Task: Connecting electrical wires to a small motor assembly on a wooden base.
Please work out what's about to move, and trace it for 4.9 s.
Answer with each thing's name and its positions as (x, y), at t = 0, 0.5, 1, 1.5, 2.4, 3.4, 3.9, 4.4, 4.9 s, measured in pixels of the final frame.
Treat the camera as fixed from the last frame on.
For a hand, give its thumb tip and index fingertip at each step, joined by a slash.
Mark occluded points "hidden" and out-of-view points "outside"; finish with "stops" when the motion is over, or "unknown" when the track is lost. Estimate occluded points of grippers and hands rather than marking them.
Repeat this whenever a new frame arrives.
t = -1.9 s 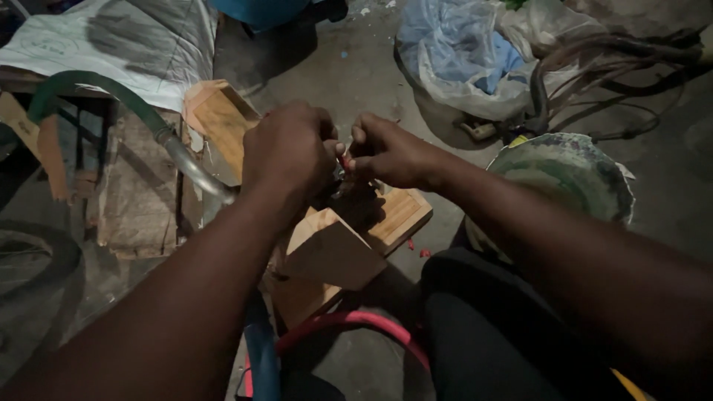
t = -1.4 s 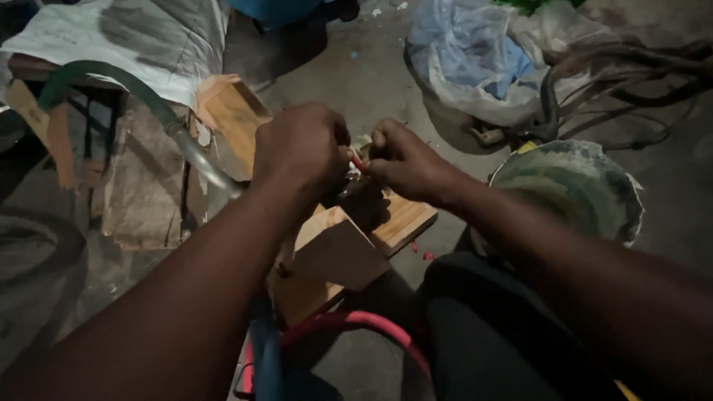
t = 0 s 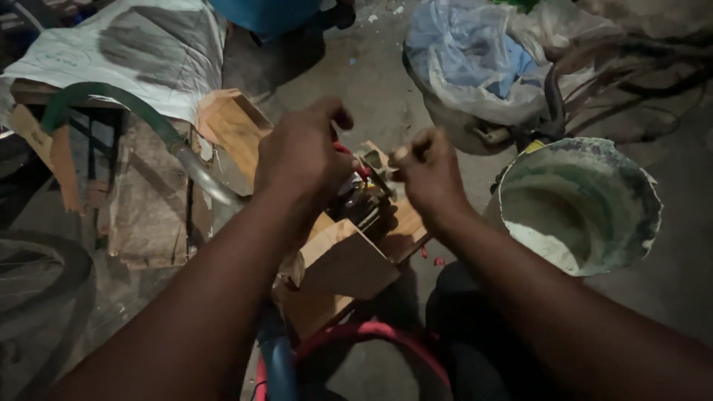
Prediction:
red twisted electrical wire: (348, 155) (350, 139) (356, 139) (361, 149) (343, 134) (357, 168) (368, 169) stops
left hand: (345, 162)/(345, 132) (323, 141)/(317, 105) (339, 130)/(334, 128) (336, 133)/(328, 130) (334, 129)/(326, 134) (353, 170)/(344, 159) (359, 195)/(351, 183) (366, 188)/(350, 180) (372, 182)/(352, 175)
right hand: (392, 155)/(408, 146) (366, 158)/(360, 154) (361, 150)/(360, 141) (357, 127)/(363, 92) (365, 145)/(364, 128) (371, 159)/(363, 157) (372, 174)/(370, 177) (381, 171)/(382, 183) (370, 178)/(403, 139)

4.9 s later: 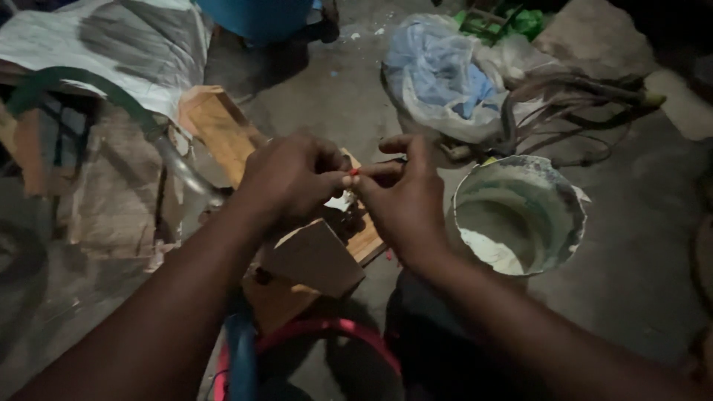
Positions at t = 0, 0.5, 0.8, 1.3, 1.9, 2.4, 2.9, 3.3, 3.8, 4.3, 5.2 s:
red twisted electrical wire: (353, 173) (354, 174) (367, 179) (384, 185) (360, 172) (360, 157) (353, 154) (347, 152) (338, 148) (366, 182) (352, 241)
green-handled screwdriver: hidden hidden hidden hidden hidden (564, 346) (582, 307) (607, 252) (379, 241) (397, 241) (403, 289)
left hand: (354, 183)/(337, 176) (350, 183)/(347, 178) (352, 183)/(351, 179) (375, 172)/(350, 185) (356, 177)/(339, 190) (348, 162)/(352, 162) (365, 175)/(338, 172) (357, 180)/(330, 164) (339, 157)/(340, 167) (361, 180)/(363, 176) (376, 274)/(378, 266)
right hand: (353, 179)/(386, 147) (356, 176)/(390, 149) (365, 171)/(388, 161) (569, 314)/(566, 319) (532, 317)/(535, 302) (564, 327)/(582, 300) (671, 349)/(650, 336) (631, 246)/(594, 247) (367, 208)/(357, 218) (396, 228)/(378, 208) (430, 314)/(407, 290)

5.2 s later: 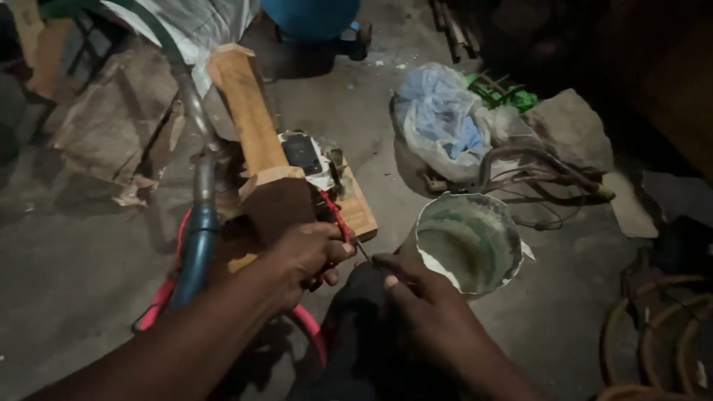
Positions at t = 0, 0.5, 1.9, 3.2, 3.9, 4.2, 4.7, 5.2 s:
red twisted electrical wire: (338, 216) (327, 218) (331, 205) (312, 218) (318, 211) (318, 215) (346, 176) (324, 136)
green-handled screwdriver: (371, 262) (351, 269) (368, 261) hidden (334, 292) stops
left hand: (349, 249)/(352, 245) (334, 254)/(330, 250) (335, 243)/(336, 237) (309, 242)/(319, 251) (317, 248)/(318, 256) (310, 231)/(321, 239) (364, 181)/(352, 196) (328, 105)/(318, 104)
right hand: (387, 285)/(373, 266) (361, 285)/(349, 263) (366, 233)/(365, 224) (358, 247)/(351, 253) (339, 244)/(347, 239) (317, 234)/(319, 241) (353, 184)/(358, 191) (338, 109)/(330, 116)

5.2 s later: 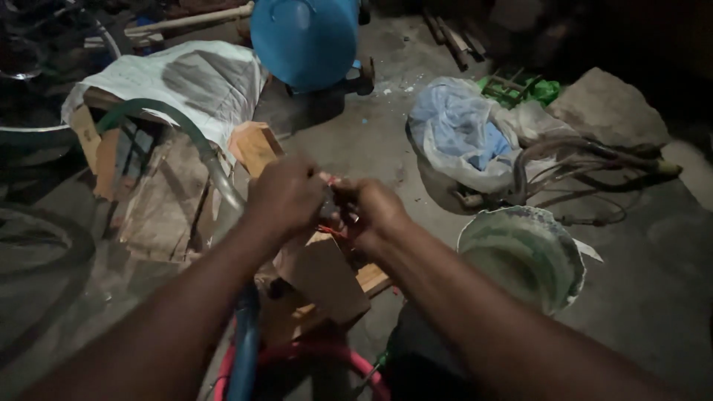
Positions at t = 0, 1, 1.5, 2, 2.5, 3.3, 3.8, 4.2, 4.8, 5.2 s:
red twisted electrical wire: (332, 206) (330, 192) (317, 184) (359, 220) (364, 215) hidden hidden hidden (332, 251) (336, 261)
worn plastic bucket with white powder: (521, 262) (521, 262) (521, 262) (521, 262) (702, 330) outside stops
left hand: (328, 178)/(321, 177) (322, 185)/(315, 185) (305, 177)/(303, 177) (339, 193)/(333, 201) (349, 208)/(347, 194) (336, 302)/(344, 276) (328, 303)/(334, 284) (321, 314)/(321, 302) (329, 233)/(324, 232) (327, 236)/(323, 230)
right hand: (340, 177)/(334, 185) (327, 197)/(333, 219) (362, 211)/(368, 217) (390, 225)/(390, 232) (536, 313)/(552, 324) (427, 333)/(432, 319) (336, 293)/(330, 284) (329, 312)/(318, 280) (338, 267)/(336, 253) (340, 251)/(341, 248)

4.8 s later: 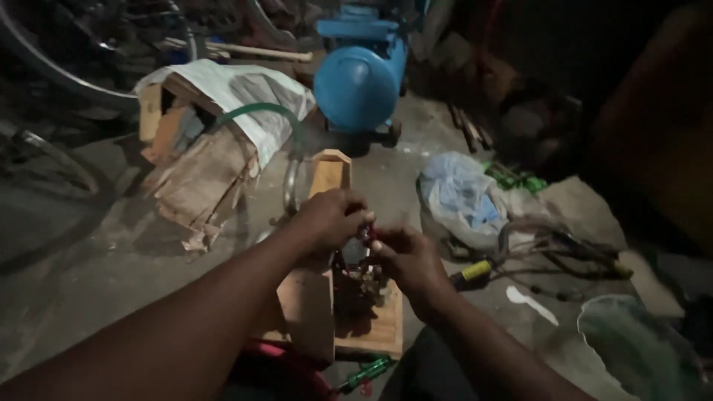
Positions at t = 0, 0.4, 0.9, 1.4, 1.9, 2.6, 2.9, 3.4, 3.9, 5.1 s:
red twisted electrical wire: (369, 233) (371, 241) (375, 250) (397, 216) (409, 222) (408, 233) (394, 246) (401, 255) (398, 254) (402, 239)
left hand: (370, 216)/(363, 218) (370, 217)/(364, 214) (370, 229)/(366, 224) (391, 212)/(382, 203) (393, 245)/(388, 241) (386, 249)/(381, 246) (379, 252)/(375, 254) (386, 255)/(386, 269) (391, 274)/(388, 274) (384, 266)/(380, 275)
right hand: (374, 245)/(371, 236) (378, 232)/(376, 232) (379, 236)/(378, 242) (405, 235)/(398, 239) (408, 245)/(396, 248) (401, 253)/(405, 242) (391, 257)/(392, 250) (407, 260)/(421, 245) (405, 237)/(414, 245) (414, 280)/(423, 298)

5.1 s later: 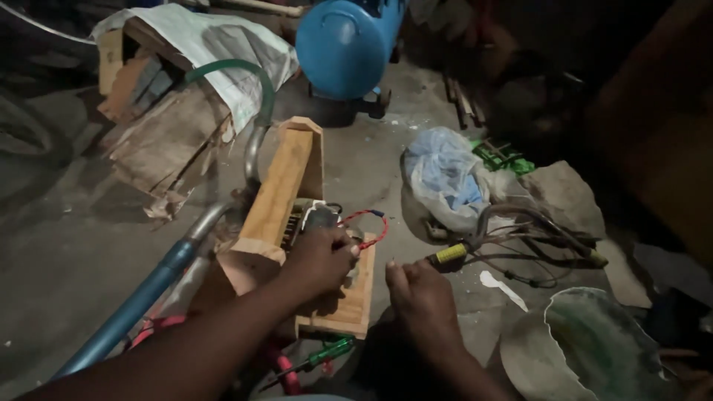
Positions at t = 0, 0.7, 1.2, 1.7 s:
red twisted electrical wire: (381, 222) (356, 227) (346, 191) (303, 198)
left hand: (359, 249)/(354, 257) (356, 276)/(358, 279) (342, 238)/(333, 235) (123, 353)/(154, 345)
right hand: (389, 266)/(396, 284) (379, 223)/(377, 237) (351, 232)/(347, 234) (308, 225)/(314, 228)

